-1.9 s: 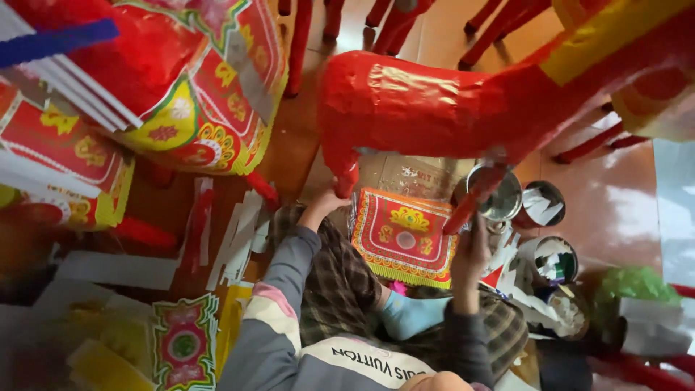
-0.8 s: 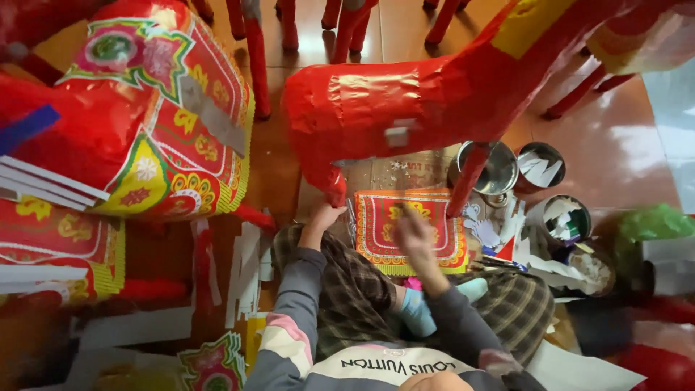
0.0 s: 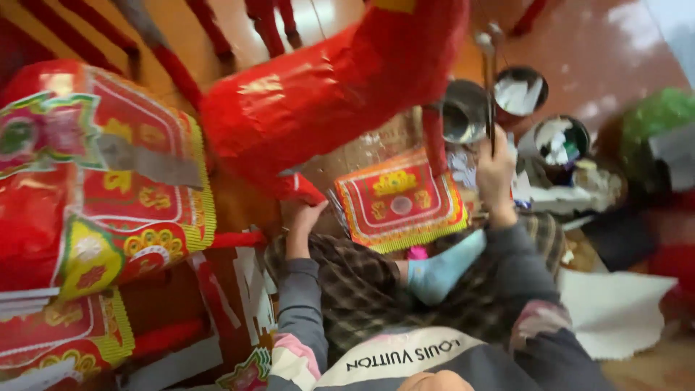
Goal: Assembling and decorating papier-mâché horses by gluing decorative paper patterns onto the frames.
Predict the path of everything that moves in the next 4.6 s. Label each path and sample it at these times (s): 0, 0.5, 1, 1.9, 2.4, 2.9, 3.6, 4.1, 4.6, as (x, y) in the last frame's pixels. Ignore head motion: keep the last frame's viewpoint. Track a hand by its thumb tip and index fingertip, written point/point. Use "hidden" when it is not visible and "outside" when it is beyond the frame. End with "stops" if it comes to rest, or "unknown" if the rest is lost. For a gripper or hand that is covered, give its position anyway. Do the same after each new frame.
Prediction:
long-handled glue brush: (490, 89) (458, 126) (503, 212) (410, 197) (442, 161) (478, 120) (474, 135) stops
grey paper stirrup cutout: hidden hidden hidden hidden hidden (587, 190) (582, 198) (501, 188) (401, 215)
left hand: (330, 207)/(303, 200) (324, 220)/(316, 222) (383, 234)/(368, 193) (380, 235)/(365, 194) (380, 234)/(366, 192) (394, 234)/(374, 193) (392, 230)/(375, 194) (408, 228)/(405, 209) (390, 199)/(384, 198)
right hand: (486, 138)/(487, 123) (485, 145)/(480, 145) (529, 217)/(520, 204) (439, 216)/(422, 200) (471, 250)/(470, 247) (499, 138)/(496, 122) (582, 198)/(603, 205) (484, 215)/(485, 210) (415, 228)/(415, 214)

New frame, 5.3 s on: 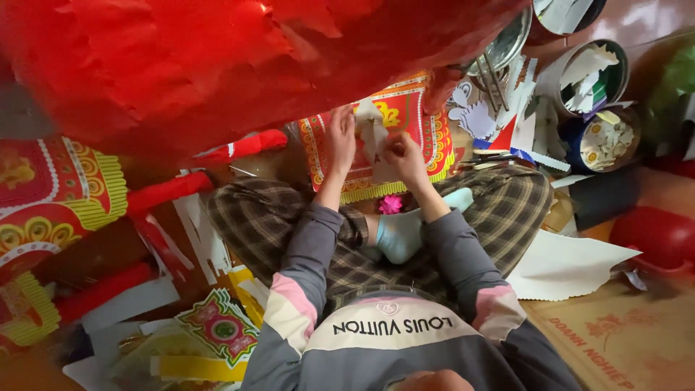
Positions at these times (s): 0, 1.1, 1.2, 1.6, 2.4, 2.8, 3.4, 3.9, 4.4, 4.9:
red and yellow paper saddle cloth: (378, 141) (378, 141) (378, 141) (378, 141) (378, 141) (381, 148) (382, 151) (381, 146) (389, 170) (377, 225)
grey paper stirrup cutout: (374, 136) (379, 136) (380, 134) (383, 145) (380, 186) stops
left hand: (351, 116)/(348, 102) (383, 133)/(378, 106) (384, 134)/(378, 107) (367, 174)/(356, 127) (343, 169)/(316, 150) (331, 167)/(310, 154) (322, 162)/(319, 155) (323, 160)/(312, 148) (377, 156)/(341, 121) (345, 294)/(354, 297)
right hand: (383, 153)/(386, 142) (384, 170)/(387, 165) (379, 171)/(379, 165) (384, 179)/(388, 177) (347, 222)/(345, 202) (353, 199)/(366, 200) (356, 203)/(354, 197) (354, 199)/(364, 200) (358, 256)/(368, 251) (422, 227)/(416, 206)

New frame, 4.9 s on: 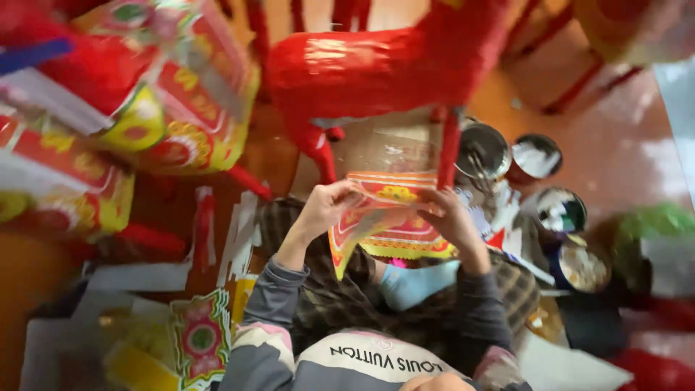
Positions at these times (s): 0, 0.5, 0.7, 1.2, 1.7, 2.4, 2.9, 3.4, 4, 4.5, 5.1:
red and yellow paper saddle cloth: (386, 217) (377, 184) (370, 157) (377, 135) (376, 129) (376, 129) (374, 129) (374, 123) stops
left hand: (362, 197)/(368, 200) (278, 132)/(283, 134) (266, 105)/(269, 108) (280, 92)/(279, 98) (284, 88)/(272, 87) (387, 50)/(372, 29) (385, 46)/(370, 32) (377, 46)/(364, 28) (364, 54)/(359, 14) (306, 119)/(281, 92) (199, 199)/(197, 195)
right hand: (417, 214)/(416, 192) (441, 142)/(447, 144) (443, 116)/(447, 120) (456, 88)/(465, 101) (456, 74)/(462, 82) (454, 73)/(462, 84) (446, 71)/(505, 9) (460, 54)/(486, 20) (358, 84)/(358, 81) (301, 89)/(293, 47) (347, 168)/(339, 155)

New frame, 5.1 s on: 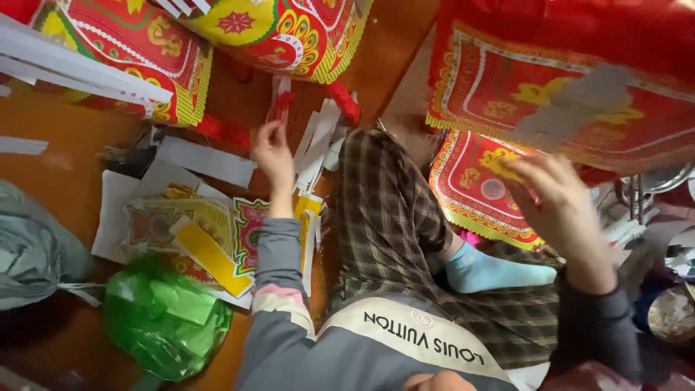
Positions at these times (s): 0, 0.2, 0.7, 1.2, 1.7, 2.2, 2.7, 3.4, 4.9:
long-handled glue brush: (635, 195) (635, 195) (635, 195) (669, 181) (659, 198) (668, 240) (610, 209) (595, 230) (661, 191)
red fringed paper tail with white back: (280, 109) (282, 97) (277, 122) (287, 165) (483, 200) (591, 260) (576, 256) (569, 200) (405, 152)
left hand: (282, 127)/(281, 123) (283, 106)/(280, 109) (287, 117)/(281, 114) (289, 175)/(282, 161) (554, 231)/(555, 226) (618, 265)/(617, 257) (608, 282)/(625, 276) (592, 209)/(607, 192) (391, 144)/(389, 130)
right hand: (505, 184)/(503, 161) (507, 219)/(508, 206) (571, 231)/(569, 223) (660, 208)/(661, 206) (644, 224)/(655, 206) (623, 281)/(639, 270) (593, 263)/(597, 259) (614, 286)/(624, 272) (641, 216)/(640, 205)

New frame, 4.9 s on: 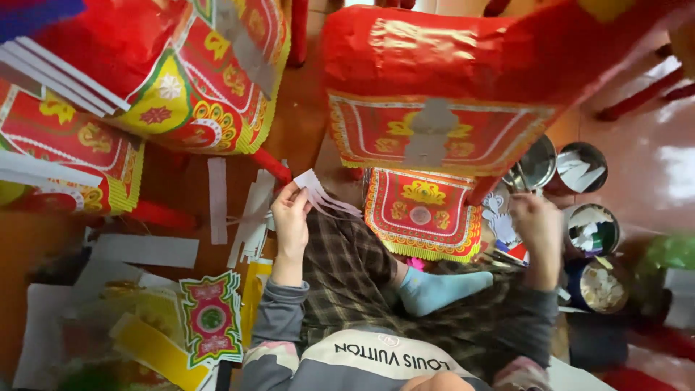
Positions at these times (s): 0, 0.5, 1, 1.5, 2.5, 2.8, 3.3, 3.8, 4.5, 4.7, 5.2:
red papier-mâché horse: (456, 71) (461, 71) (534, 106) (561, 95) (554, 101) (525, 96) (442, 64) (424, 100) (419, 79) stops
red fringed paper tail with white back: (324, 195) (310, 190) (350, 127) (386, 122) (377, 138) hidden hidden hidden hidden hidden hidden
white paper strips: (253, 217) (253, 217) (253, 217) (253, 217) (253, 217) (253, 217) (253, 217) (253, 217) (253, 217) (253, 217) (255, 198)
left hand: (307, 189)/(303, 179) (290, 186)/(287, 175) (369, 125)/(375, 102) (468, 158)/(450, 94) (430, 103)/(422, 75) (368, 159)/(373, 134) (364, 137)/(357, 127) (350, 161)/(344, 155) (227, 225)/(231, 219) (209, 209)/(219, 205) (253, 173)/(253, 180)
right hand: (515, 204)/(512, 197) (344, 161)/(349, 150) (379, 209)/(380, 189) (388, 194)/(387, 182) (388, 188)/(382, 194) (418, 181)/(410, 177) (420, 200)/(425, 200) (489, 181)/(473, 191) (457, 238)/(456, 241) (457, 236)/(454, 251) (449, 243)/(449, 244)

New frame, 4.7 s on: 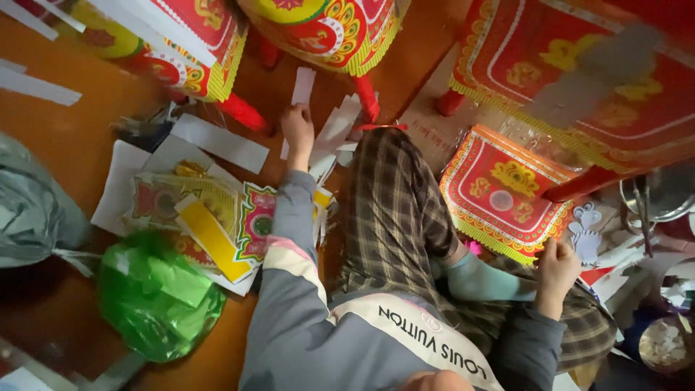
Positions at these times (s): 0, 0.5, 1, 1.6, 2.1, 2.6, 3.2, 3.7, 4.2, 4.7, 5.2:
white paper strips: (335, 136) (349, 121) (360, 130) (348, 140) outside outside outside outside stops
left hand: (299, 118)/(309, 118) (361, 96)/(358, 103) (385, 102)/(379, 107) (343, 127)/(342, 127) outside unknown
right hand: (553, 239)/(541, 252) (537, 241)/(535, 242) (532, 242)/(534, 240) (533, 248)/(534, 242) (537, 252)/(534, 250) (536, 253)/(533, 250) (534, 258)/(532, 254) (527, 256)/(532, 245) (571, 252)/(568, 253) (602, 253)/(605, 254) (625, 261)/(624, 258)

